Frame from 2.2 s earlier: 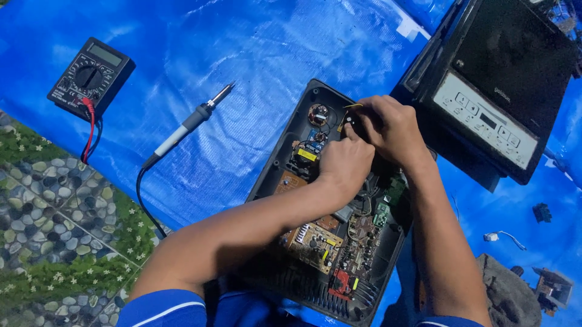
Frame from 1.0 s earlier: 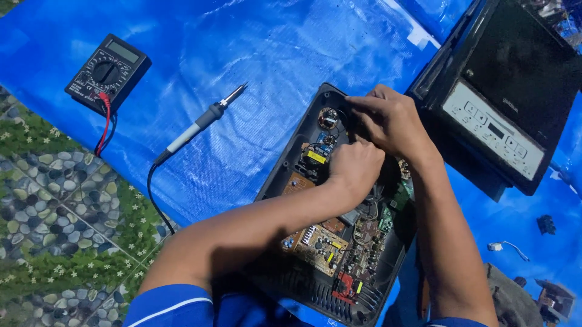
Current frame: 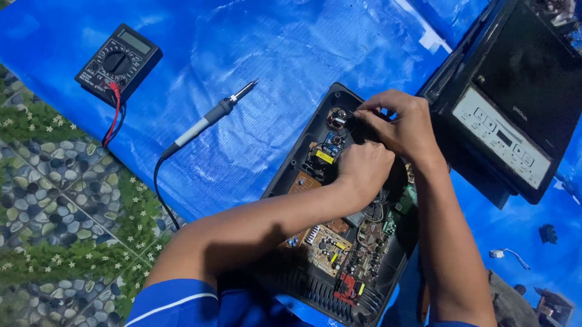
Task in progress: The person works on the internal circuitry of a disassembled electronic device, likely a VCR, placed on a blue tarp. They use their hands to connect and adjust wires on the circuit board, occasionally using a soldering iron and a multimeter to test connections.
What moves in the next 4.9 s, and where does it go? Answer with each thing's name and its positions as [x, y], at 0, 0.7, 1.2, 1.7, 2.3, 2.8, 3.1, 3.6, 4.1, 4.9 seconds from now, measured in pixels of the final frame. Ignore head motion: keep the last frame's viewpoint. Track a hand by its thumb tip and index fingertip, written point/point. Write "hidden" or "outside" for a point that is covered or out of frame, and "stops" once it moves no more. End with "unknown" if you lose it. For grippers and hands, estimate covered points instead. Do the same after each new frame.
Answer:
short thin yellow wire: [350, 114] [348, 111] [379, 108] [377, 110] [381, 114] [403, 129] [417, 147] [419, 202] [398, 295] outside
left hand: [374, 159]/[368, 159] [372, 157]/[371, 172] [374, 155]/[372, 165] [374, 152]/[371, 157] [370, 155]/[367, 147] [384, 145]/[368, 116] [407, 149]/[402, 131] [384, 215]/[400, 201] [362, 298]/[376, 290] [269, 277]/[271, 253]
right hand: [359, 112]/[360, 109] [360, 115]/[356, 109] [358, 117]/[374, 105] [386, 106]/[393, 92] [397, 111]/[387, 105] [421, 119]/[410, 108] [441, 139]/[430, 126] [448, 191]/[439, 172] [422, 297]/[431, 283] outside/[572, 325]

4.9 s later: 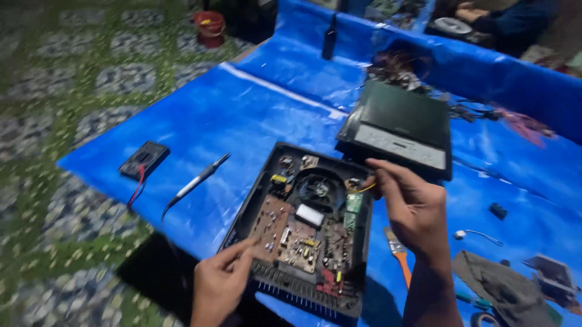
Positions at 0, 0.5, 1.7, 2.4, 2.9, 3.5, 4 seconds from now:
short thin yellow wire: [365, 189] [298, 245] [283, 234] [272, 247] [294, 227] hidden hidden
left hand: [250, 257]/[251, 243] [302, 261]/[308, 246] [275, 252]/[282, 242] [267, 258]/[279, 255] [259, 249]/[271, 246] [264, 261]/[272, 267] [276, 257]/[267, 265]
right hand: [380, 178]/[372, 162] [304, 237]/[287, 213] [293, 230]/[288, 227] [280, 251]/[273, 242] [301, 228]/[299, 226] [308, 221]/[304, 219] [285, 255]/[281, 247]

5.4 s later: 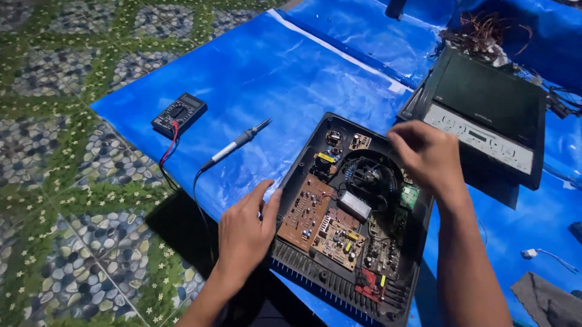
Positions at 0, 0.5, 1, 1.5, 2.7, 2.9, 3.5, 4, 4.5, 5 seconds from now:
short thin yellow wire: [386, 138] [373, 122] [365, 115] [361, 115] [359, 124] stops
left hand: [277, 194]/[269, 181] [276, 195]/[270, 194] [272, 193]/[272, 198] [271, 195]/[272, 198] [262, 198]/[258, 205] [262, 197]/[258, 205] [263, 200]/[259, 208] stops
right hand: [393, 139]/[393, 132] [375, 111]/[375, 106] [368, 114]/[365, 105] [369, 114]/[365, 105] [368, 123]/[365, 114] [368, 123]/[365, 115] [367, 127]/[365, 120] stops

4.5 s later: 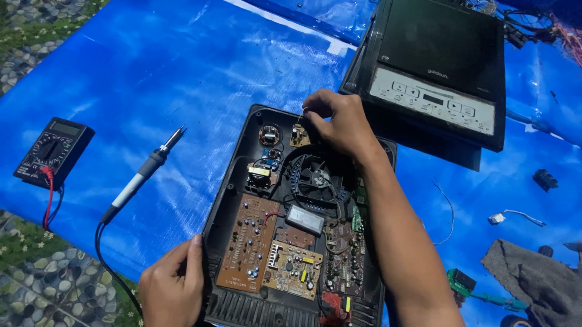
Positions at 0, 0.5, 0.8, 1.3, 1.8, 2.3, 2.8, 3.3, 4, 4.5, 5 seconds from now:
short thin yellow wire: [300, 116] [299, 113] [297, 106] stops
left hand: [193, 245]/[193, 247] [194, 244]/[195, 246] [195, 244]/[194, 246] [193, 244]/[193, 248] [193, 247]/[192, 248] [194, 247]/[193, 251] [184, 231]/[174, 212] [308, 152]/[287, 132] [324, 154]/[291, 137] [322, 151]/[289, 145] [320, 151]/[289, 143]

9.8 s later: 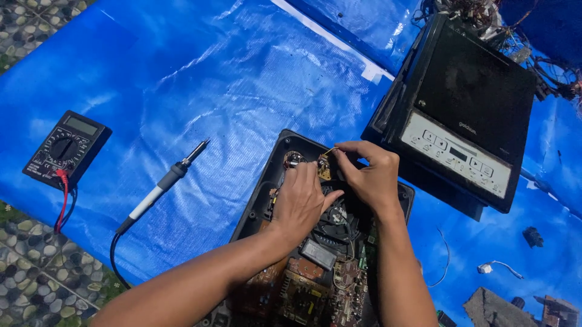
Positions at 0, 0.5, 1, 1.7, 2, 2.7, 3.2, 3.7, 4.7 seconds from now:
short thin yellow wire: [329, 150] [328, 151] [329, 151] [328, 149] [328, 149] [328, 150] [324, 149] [333, 161] [328, 151]

